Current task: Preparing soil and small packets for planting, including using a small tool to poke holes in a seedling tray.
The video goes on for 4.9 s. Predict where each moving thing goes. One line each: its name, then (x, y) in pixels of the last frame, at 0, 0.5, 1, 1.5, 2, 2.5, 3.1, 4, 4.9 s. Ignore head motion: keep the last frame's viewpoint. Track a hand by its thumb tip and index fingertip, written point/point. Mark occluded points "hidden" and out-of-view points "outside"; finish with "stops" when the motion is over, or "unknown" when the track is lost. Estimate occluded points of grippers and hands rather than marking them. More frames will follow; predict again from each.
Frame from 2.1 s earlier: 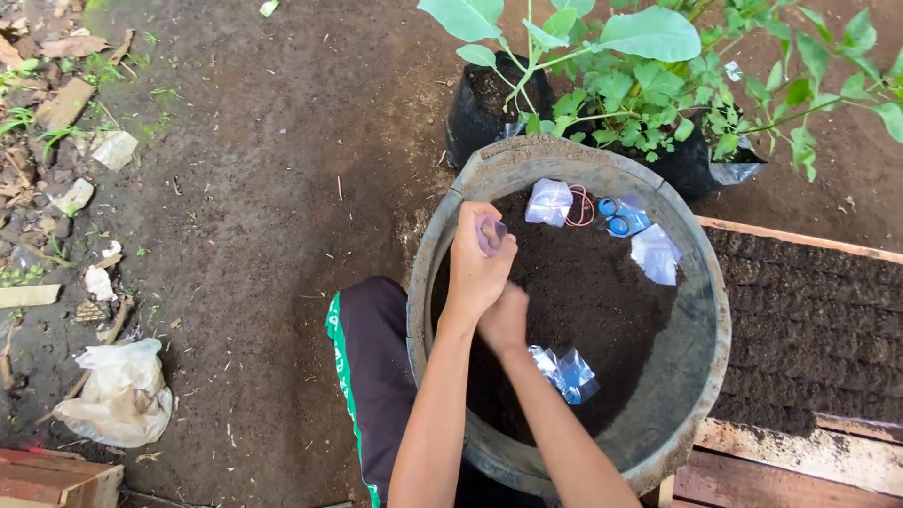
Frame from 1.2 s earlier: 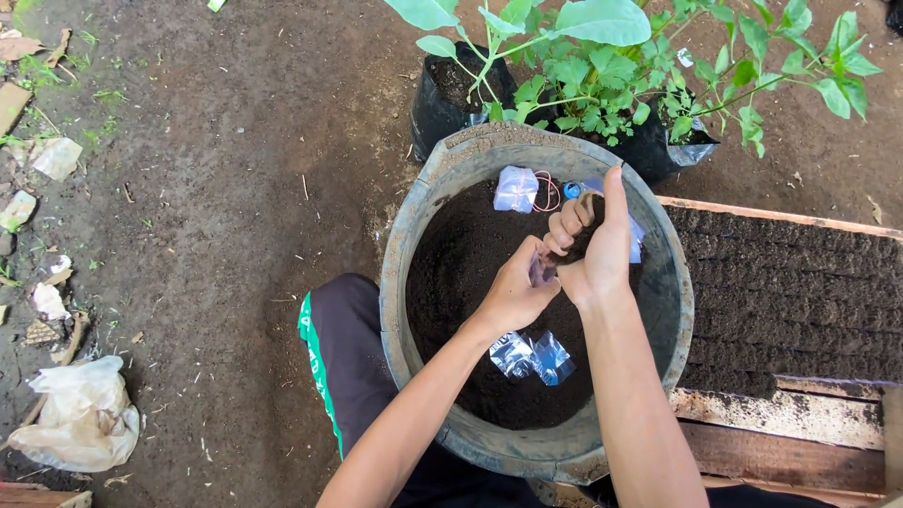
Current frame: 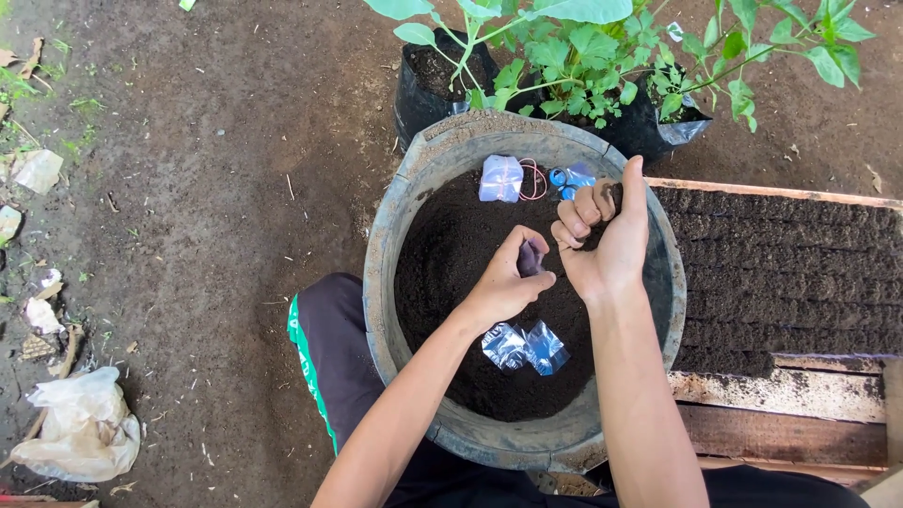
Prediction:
small clear plastic seedling sleeve: (531, 257) (537, 263) (537, 262) (538, 261) (537, 257) (540, 262) (543, 259) stops
left hand: (547, 278)/(543, 253) (552, 283)/(554, 251) (554, 282)/(554, 251) (550, 280)/(553, 253) (551, 281)/(553, 242) (553, 282)/(556, 243) (551, 285)/(551, 245) (561, 283)/(563, 259) (566, 289)/(567, 257)
right hand: (641, 164)/(614, 217) (634, 164)/(606, 219) (623, 162)/(594, 222) (624, 158)/(594, 222) (556, 226)/(586, 257) (538, 251)/(590, 270) (547, 259)/(588, 269) (644, 143)/(621, 208) (630, 157)/(595, 225)

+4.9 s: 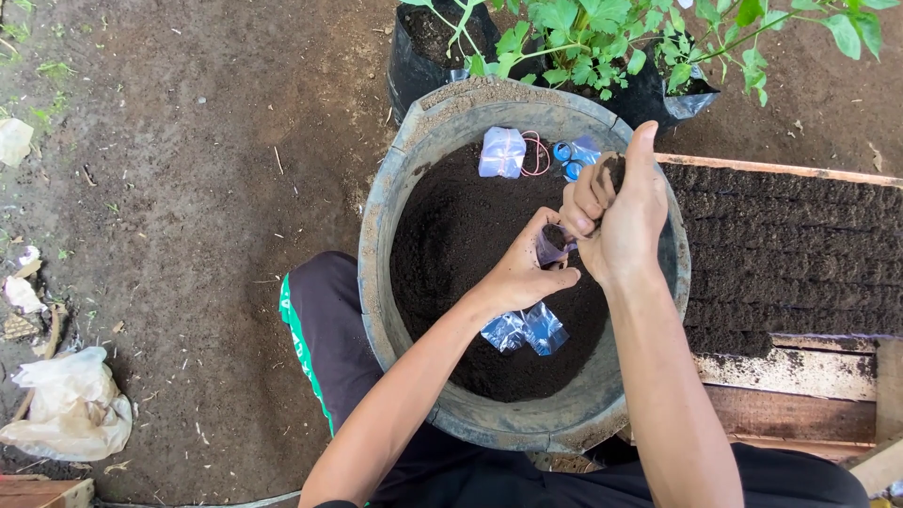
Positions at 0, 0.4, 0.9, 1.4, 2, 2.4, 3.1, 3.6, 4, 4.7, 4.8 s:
small clear plastic seedling sleeve: (553, 244) (554, 252) (557, 258) (508, 214) (470, 202) (462, 201) (487, 220) (554, 314) (578, 336) (589, 342) (594, 337)
small clear plastic seedling sleeve: (545, 329) (545, 329) (545, 329) (545, 329) (509, 327) (496, 281) (547, 269) stops
crumpled clear plastic sleeves: (504, 330) (504, 330) (504, 330) (504, 330) (489, 337) (498, 314) (511, 283) stops
left hand: (573, 270)/(575, 236) (575, 286)/(577, 256) (575, 298)/(575, 273) (490, 175)/(525, 215) (453, 166)/(481, 178) (441, 164)/(473, 174) (462, 182)/(501, 213) (529, 268)/(562, 296) (564, 291)/(583, 312) (571, 301)/(611, 300) (578, 305)/(606, 299)
right hand: (653, 128)/(610, 203) (665, 133)/(615, 214) (651, 144)/(616, 230) (604, 206)/(585, 245) (492, 339)/(517, 315) (485, 284)/(496, 262) (483, 380)/(495, 379) (716, 239)/(685, 310) (710, 252)/(666, 327) (575, 363)/(604, 317) (580, 345)/(606, 309)

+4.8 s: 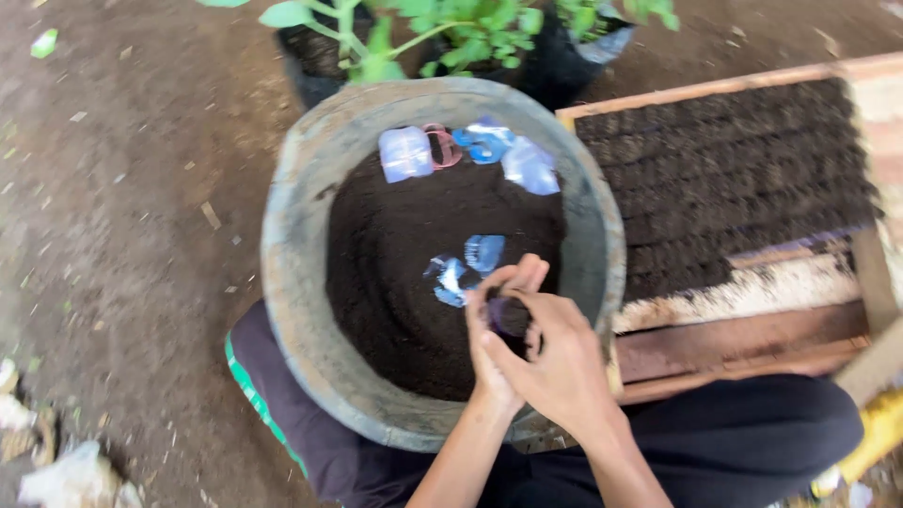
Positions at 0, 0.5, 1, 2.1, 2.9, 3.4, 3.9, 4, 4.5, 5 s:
small clear plastic seedling sleeve: (509, 319) (719, 280) (771, 269) hidden hidden hidden hidden hidden hidden hidden
small clear plastic seedling sleeve: (484, 253) (484, 253) (484, 253) (484, 253) (486, 247) (478, 291) (481, 285) (485, 286) (468, 302) (474, 302)
left hand: (491, 290)/(518, 277) (555, 313)/(530, 275) (518, 314)/(492, 270) (477, 297)/(459, 281) (439, 273)/(430, 256) (478, 274)/(485, 287) (474, 273)/(478, 289) (474, 275)/(477, 289) (479, 291)/(481, 289) (462, 299)/(469, 283)
right hand: (489, 333)/(512, 289) (697, 276)/(707, 256) (754, 264)/(780, 261) (785, 253)/(768, 281) (484, 251)/(489, 262) (486, 275)/(496, 320) (547, 274)/(505, 282) (547, 276)/(504, 275) (520, 288)/(481, 300) (528, 291)/(475, 296)

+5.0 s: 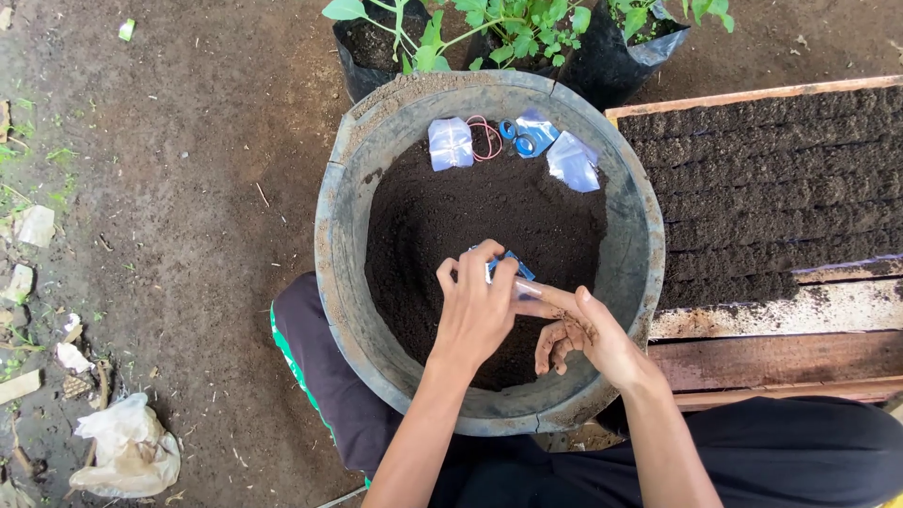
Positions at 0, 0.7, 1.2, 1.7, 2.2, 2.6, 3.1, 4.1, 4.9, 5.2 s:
small clear plastic seedling sleeve: (519, 289) (514, 282) (534, 287) (524, 278) (528, 280) (532, 283) (529, 286) (535, 304) (530, 304) (535, 317)
left hand: (507, 286)/(516, 270) (507, 288)/(499, 277) (533, 275)/(535, 285) (516, 265)/(519, 284) (517, 271)/(526, 279) (523, 274)/(526, 274) (538, 288)/(539, 279) (541, 288)/(542, 300) (544, 292)/(547, 297) (541, 298)/(540, 305)
right hand: (577, 280)/(520, 284) (552, 242)/(532, 283) (543, 272)/(553, 307) (613, 276)/(575, 265) (593, 280)/(562, 265) (606, 274)/(567, 250) (586, 283)/(554, 251) (569, 301)/(558, 288) (567, 322)/(550, 285) (561, 323)/(541, 292)

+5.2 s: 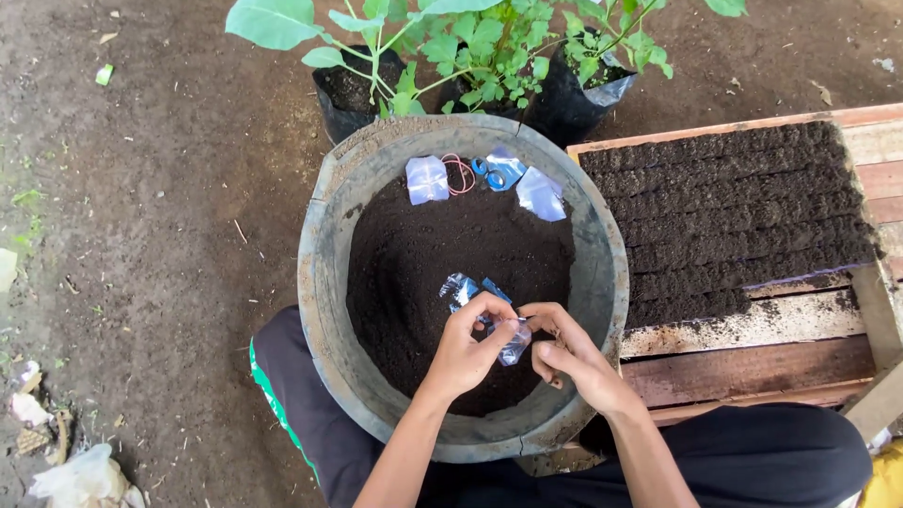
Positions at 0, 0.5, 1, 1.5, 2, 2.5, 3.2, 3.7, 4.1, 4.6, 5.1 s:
small clear plastic seedling sleeve: (511, 340) (492, 324) (509, 325) (503, 323) (482, 313) (454, 302) (457, 307) (458, 305) (457, 302) (515, 339) (517, 342)
left hand: (515, 321)/(515, 328) (510, 319)/(511, 315) (505, 319)/(503, 311) (491, 322)/(494, 309) (491, 313)/(475, 306) (487, 299)/(458, 289) (489, 304)/(465, 299) (491, 306)/(468, 297) (494, 305)/(466, 297) (534, 348)/(512, 339) (530, 348)/(516, 339)
right hand: (534, 344)/(515, 316) (531, 346)/(508, 326) (537, 346)/(511, 315) (561, 327)/(511, 324) (510, 327)/(547, 320) (464, 379)/(499, 373) (444, 383)/(474, 390) (443, 394)/(460, 400) (499, 310)/(501, 342) (626, 259)/(616, 312) (593, 249)/(570, 310)

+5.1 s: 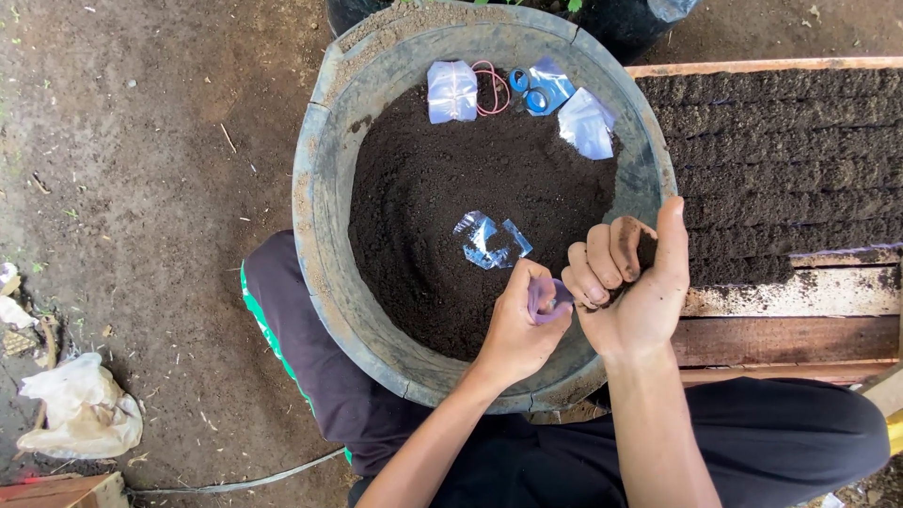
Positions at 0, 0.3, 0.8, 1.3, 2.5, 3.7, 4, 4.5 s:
small clear plastic seedling sleeve: (547, 299) (545, 301) (543, 302) (540, 302) (449, 283) (494, 291) (552, 315) (550, 313)
left hand: (561, 307)/(548, 297) (560, 313)/(548, 296) (567, 307)/(549, 293) (572, 307)/(550, 289) (438, 244)/(468, 255) (454, 258)/(495, 269) (518, 275)/(556, 295) (517, 279)/(552, 295)
right hand: (681, 204)/(634, 277) (667, 206)/(618, 278) (668, 216)/(609, 287) (648, 222)/(593, 295) (497, 299)/(545, 298) (614, 214)/(606, 260) (680, 211)/(632, 288) (689, 244)/(630, 328)

